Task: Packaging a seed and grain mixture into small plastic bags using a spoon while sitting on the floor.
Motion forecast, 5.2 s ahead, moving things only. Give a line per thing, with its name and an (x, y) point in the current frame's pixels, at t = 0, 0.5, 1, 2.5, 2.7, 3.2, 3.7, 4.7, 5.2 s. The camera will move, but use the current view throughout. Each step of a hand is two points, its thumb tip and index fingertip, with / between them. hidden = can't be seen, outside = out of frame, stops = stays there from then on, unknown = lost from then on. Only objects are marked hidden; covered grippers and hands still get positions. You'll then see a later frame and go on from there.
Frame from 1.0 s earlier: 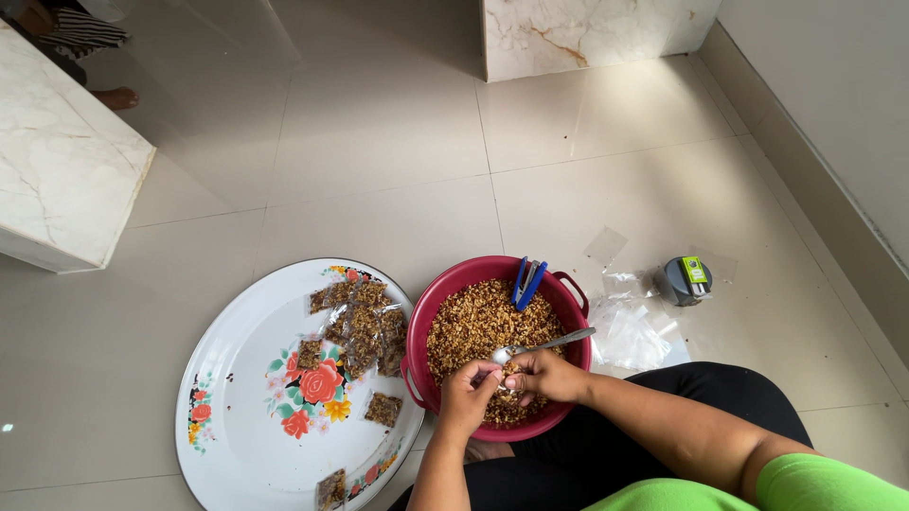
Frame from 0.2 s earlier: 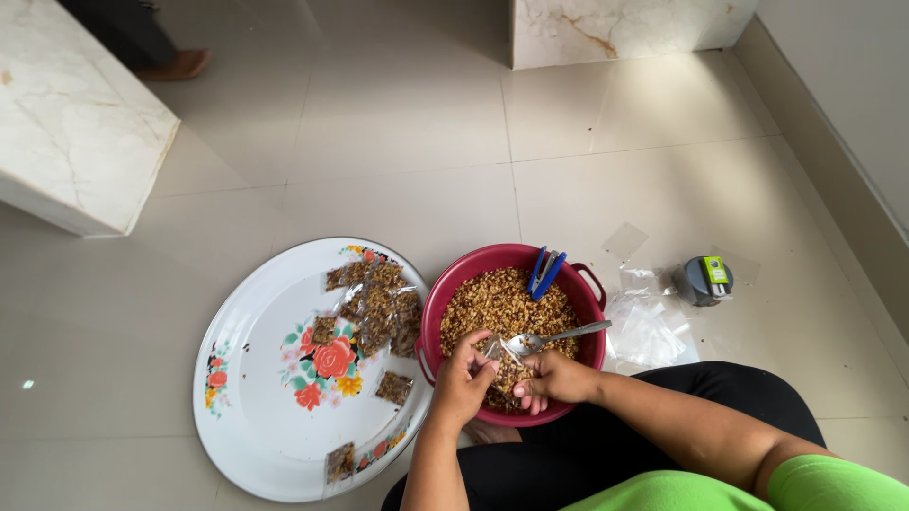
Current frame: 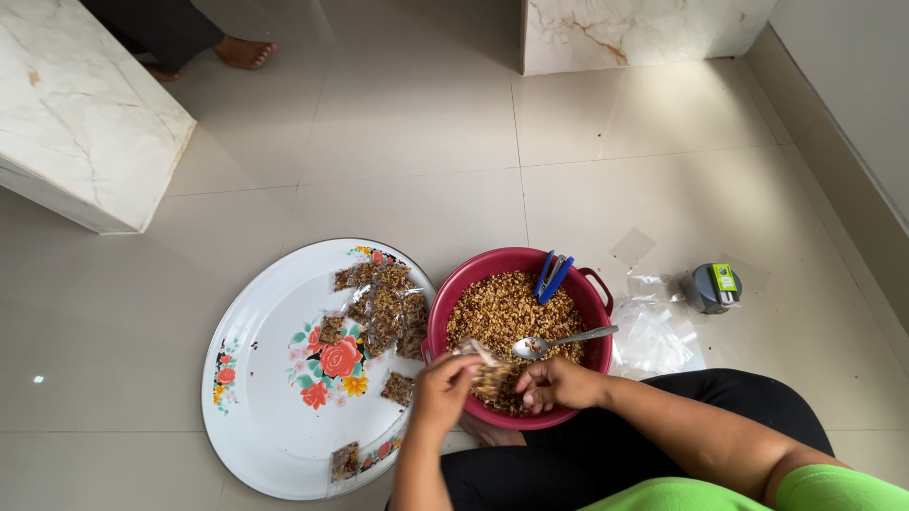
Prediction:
small clear packet filled with seed mix: (487, 372) (306, 443) (320, 462) hidden hidden hidden hidden hidden hidden
small clear packet filled with seed mix: (398, 387) (398, 387) (398, 387) (391, 322) (396, 324) (385, 335) stops
left hand: (470, 369)/(475, 354) (303, 452)/(306, 445) (330, 482)/(306, 476) (402, 325)/(375, 310) (403, 333)/(383, 321) (429, 345)/(420, 323) (508, 342)/(508, 328) (494, 338)/(497, 331) (513, 341)/(520, 336)
right hand: (525, 395)/(519, 392) (537, 377)/(530, 367) (540, 389)/(532, 377) (661, 280)/(658, 275) (634, 299)/(649, 275) (603, 324)/(609, 289) (619, 320)/(616, 310) (621, 274)/(608, 263) (591, 272)/(595, 243)

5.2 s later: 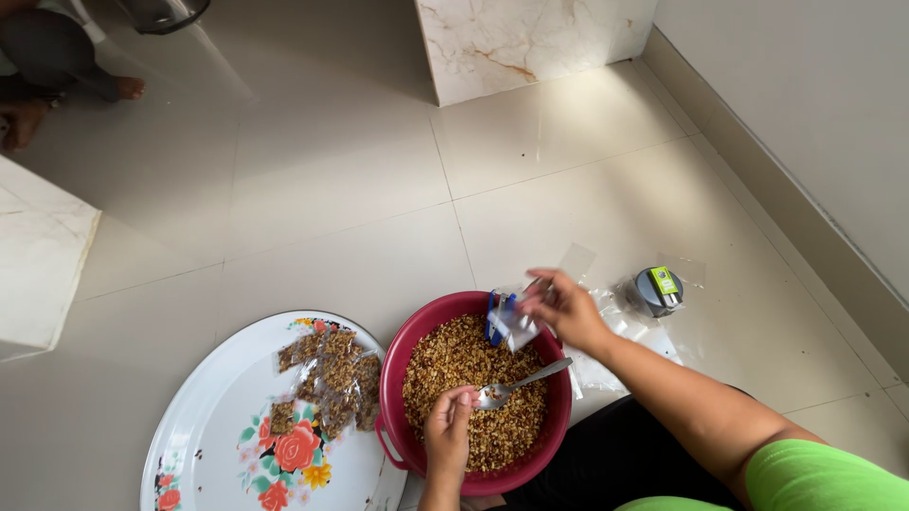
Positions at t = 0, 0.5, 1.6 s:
small empty clear plastic bag: (514, 321) (487, 393) (515, 432)
left hand: (466, 399)/(474, 390) (481, 401)/(483, 401) (490, 405)/(486, 403)
right hand: (529, 310)/(528, 278) (496, 380)/(492, 371) (499, 395)/(493, 395)

